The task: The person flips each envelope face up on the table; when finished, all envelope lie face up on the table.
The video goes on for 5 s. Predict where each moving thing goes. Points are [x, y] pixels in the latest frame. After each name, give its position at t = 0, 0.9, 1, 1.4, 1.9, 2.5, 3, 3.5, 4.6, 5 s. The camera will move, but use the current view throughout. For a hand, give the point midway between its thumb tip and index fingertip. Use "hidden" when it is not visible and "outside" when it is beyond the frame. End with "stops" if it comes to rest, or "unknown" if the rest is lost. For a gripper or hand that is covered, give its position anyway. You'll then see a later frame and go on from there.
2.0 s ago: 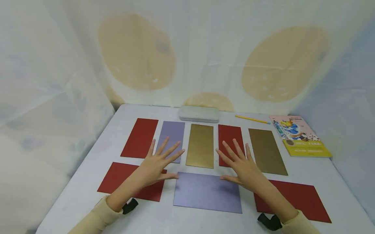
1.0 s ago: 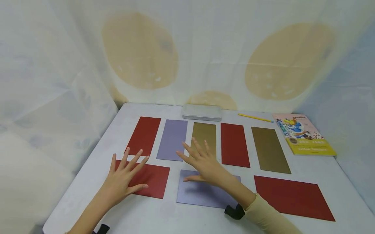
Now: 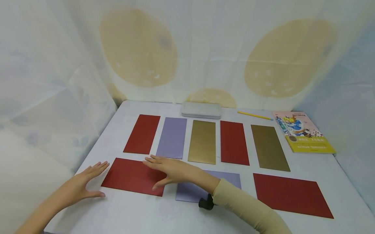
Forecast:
red envelope: [137, 177] [136, 176] [136, 176] [136, 176] [133, 174] [133, 177] [134, 175] [134, 174] [138, 167] [138, 170]
left hand: [109, 180] [113, 176] [113, 176] [113, 176] [107, 173] [105, 175] [106, 175] [105, 172] [112, 159] [113, 162]
right hand: [149, 176] [158, 177] [158, 177] [159, 177] [157, 177] [158, 178] [156, 182] [156, 175] [161, 160] [163, 161]

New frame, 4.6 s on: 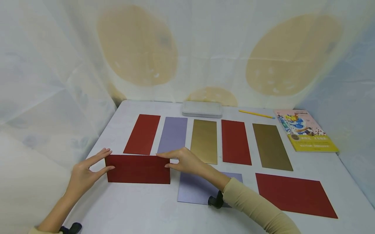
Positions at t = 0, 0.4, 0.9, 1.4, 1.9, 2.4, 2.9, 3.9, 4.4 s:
red envelope: [138, 169] [139, 172] [139, 178] stops
left hand: [111, 161] [113, 163] [118, 167] [120, 169] [119, 169] [121, 181] stops
right hand: [162, 161] [164, 162] [164, 167] [165, 171] [167, 172] [170, 178] stops

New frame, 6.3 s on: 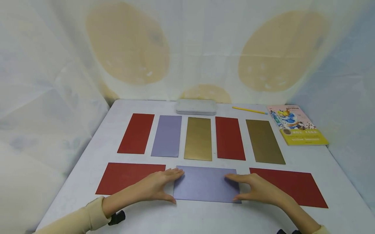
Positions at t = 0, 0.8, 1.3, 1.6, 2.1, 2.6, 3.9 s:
lavender envelope: [207, 184] [208, 186] [208, 181] [208, 182] [207, 178] [207, 170] [209, 181]
left hand: [181, 188] [181, 189] [181, 185] [180, 183] [182, 174] [181, 169] [183, 171]
right hand: [229, 189] [233, 186] [239, 191] [242, 191] [241, 181] [237, 167] [234, 173]

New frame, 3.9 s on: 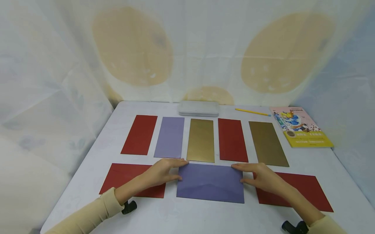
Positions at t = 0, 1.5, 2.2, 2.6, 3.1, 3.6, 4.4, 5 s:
left hand: [186, 172] [183, 186] [187, 184] [202, 186] [230, 191] [261, 198] [266, 195] [267, 196]
right hand: [236, 175] [237, 189] [238, 189] [249, 187] [269, 184] [293, 186] [321, 177] [318, 182]

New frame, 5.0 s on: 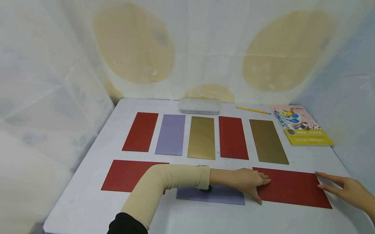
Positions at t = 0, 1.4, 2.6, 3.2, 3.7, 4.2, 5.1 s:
red envelope: [291, 187] [293, 186] [296, 178] [290, 173] [286, 169] [286, 178] [286, 190]
left hand: [267, 193] [268, 191] [267, 179] [268, 167] [261, 163] [258, 167] [255, 176]
right hand: [318, 180] [316, 177] [335, 174] [328, 164] [320, 159] [316, 168] [311, 180]

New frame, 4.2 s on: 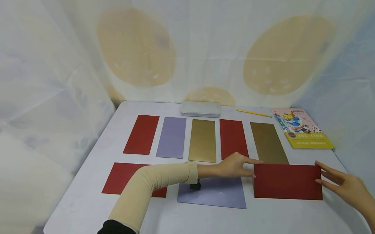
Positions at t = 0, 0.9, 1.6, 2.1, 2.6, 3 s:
red envelope: [288, 181] [288, 193] stops
left hand: [260, 170] [256, 179] [255, 195] [257, 188] [266, 170] [269, 160]
right hand: [318, 172] [313, 183] [309, 192] [311, 185] [298, 160] [282, 139]

